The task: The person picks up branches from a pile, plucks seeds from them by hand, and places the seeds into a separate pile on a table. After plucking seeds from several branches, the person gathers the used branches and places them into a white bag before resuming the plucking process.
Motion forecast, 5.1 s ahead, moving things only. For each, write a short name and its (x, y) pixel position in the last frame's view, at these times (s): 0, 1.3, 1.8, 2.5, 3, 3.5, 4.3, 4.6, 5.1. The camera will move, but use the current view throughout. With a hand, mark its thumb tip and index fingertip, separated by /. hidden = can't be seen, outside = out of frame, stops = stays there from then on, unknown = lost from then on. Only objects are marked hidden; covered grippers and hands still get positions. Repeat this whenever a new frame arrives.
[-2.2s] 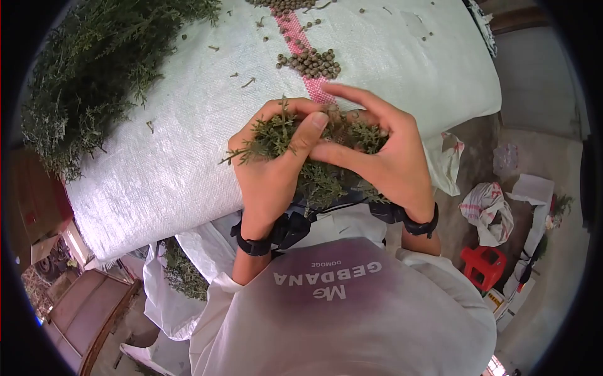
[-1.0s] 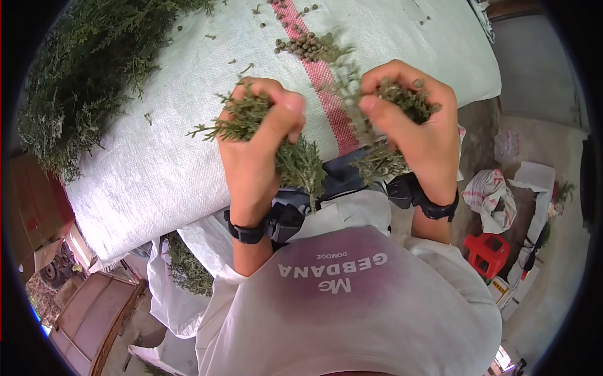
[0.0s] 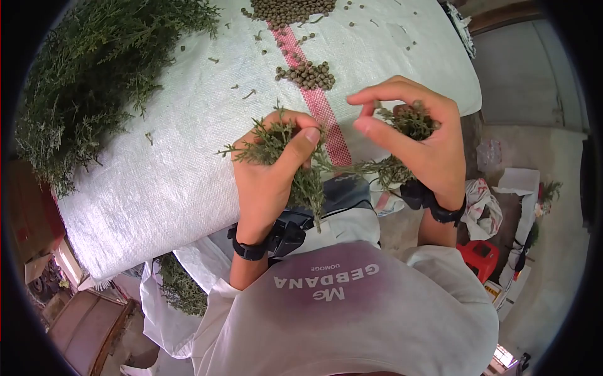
bunch of green cypress sprigs: (271, 145) (249, 157) (247, 146) (268, 152) (239, 164) (250, 155) (253, 157) (263, 157) (272, 154)
bunch of cypress sprigs with round seeds: (411, 124) (437, 44) (335, 26) (388, 128) (382, 120) (329, 94) (370, 89) (372, 139) (363, 130)
left hand: (313, 129)/(313, 127) (283, 123)/(282, 109) (281, 119)/(283, 111) (305, 126)/(306, 126) (274, 138)/(273, 133) (279, 125)/(282, 122) (284, 134)/(284, 129) (300, 135)/(298, 128) (304, 135)/(299, 128)
right hand: (356, 130)/(356, 115) (415, 38)/(413, 31) (321, 30)/(326, 22) (342, 129)/(340, 112) (342, 113)/(342, 102) (312, 91)/(310, 80) (327, 95)/(329, 82) (330, 139)/(324, 129) (325, 122)/(316, 117)

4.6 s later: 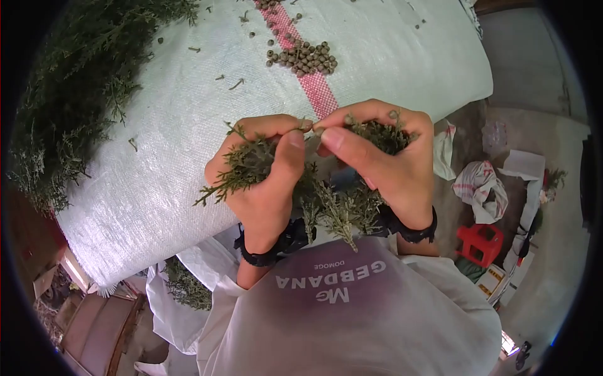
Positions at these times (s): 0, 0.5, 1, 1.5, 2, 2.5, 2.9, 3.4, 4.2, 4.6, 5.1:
bunch of green cypress sprigs: (253, 162) (264, 157) (263, 152) (265, 152) (271, 149) (254, 149) (265, 156) (237, 156) (244, 158) (236, 158) (241, 165)
bunch of cypress sprigs with round seeds: (383, 137) (371, 124) (373, 120) (374, 122) (374, 124) (364, 118) (378, 151) (401, 113) (381, 151) (379, 155) (414, 120)
left hand: (295, 133)/(293, 124) (301, 131)/(294, 124) (296, 127)/(291, 121) (297, 127)/(293, 120) (300, 125)/(296, 118) (296, 109)/(301, 102) (213, 113)/(273, 101) (269, 116)/(274, 111) (293, 119)/(279, 109) (277, 116)/(281, 98) (281, 131)/(294, 118)
right hand: (332, 139)/(324, 126) (325, 116)/(314, 109) (325, 114)/(317, 104) (330, 117)/(325, 103) (329, 117)/(324, 101) (322, 135)/(310, 93) (332, 177)/(325, 139) (343, 130)/(348, 123) (340, 163)/(355, 152) (337, 167)/(347, 156) (360, 128)/(358, 121)

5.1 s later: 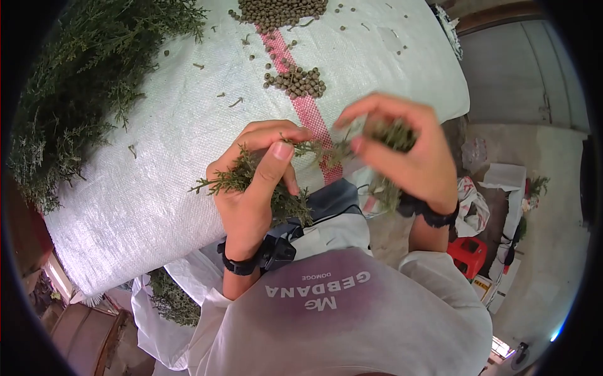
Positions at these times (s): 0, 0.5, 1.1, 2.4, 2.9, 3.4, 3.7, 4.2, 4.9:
bunch of green cypress sprigs: (245, 173) (247, 170) (249, 167) (257, 170) (264, 169) (265, 167) (270, 172) (265, 170) (258, 173)
bunch of cypress sprigs with round seeds: (394, 135) (348, 73) (355, 65) (362, 138) (357, 133) (364, 132) (366, 132) (361, 143) (336, 175)
left hand: (282, 144)/(293, 134) (282, 144)/(289, 138) (288, 133)/(290, 130) (292, 141)/(287, 137) (296, 149)/(293, 140) (298, 150)/(296, 142) (301, 145)/(303, 137) (308, 143)/(309, 132) (220, 128)/(265, 128)
right hand: (348, 143)/(346, 138) (334, 72)/(324, 65) (338, 67)/(336, 58) (315, 145)/(319, 127) (314, 150)/(317, 130) (318, 149)/(319, 133) (320, 151)/(321, 136) (314, 165)/(305, 113) (293, 182)/(299, 166)

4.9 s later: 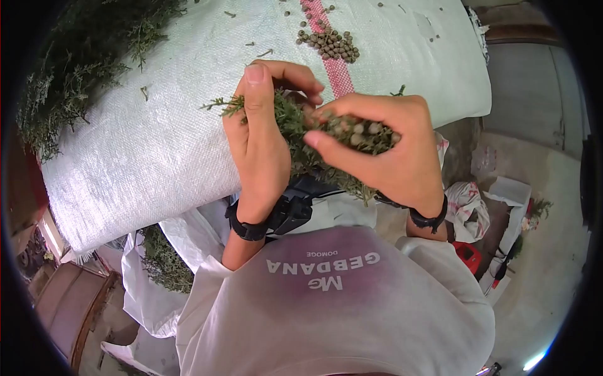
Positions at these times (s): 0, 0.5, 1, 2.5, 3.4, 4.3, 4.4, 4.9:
bunch of green cypress sprigs: (285, 120) (263, 114) (257, 106) (275, 114) (284, 120) (288, 117) (283, 115) (292, 111)
bunch of cypress sprigs with round seeds: (367, 136) (403, 121) (398, 126) (416, 121) (397, 114) (403, 113) (399, 110) (400, 109)
left hand: (252, 65)/(299, 75) (316, 82)/(311, 64) (302, 85)/(295, 85) (324, 108)/(312, 95) (324, 114)/(319, 98) (334, 104)/(331, 90) stops
right hand: (321, 138)/(329, 121) (352, 121)/(361, 117) (349, 127)/(354, 117) (366, 112)/(365, 100) (357, 103)/(358, 89) (361, 100)/(359, 87) (357, 101)/(354, 88) (355, 97)/(358, 86)

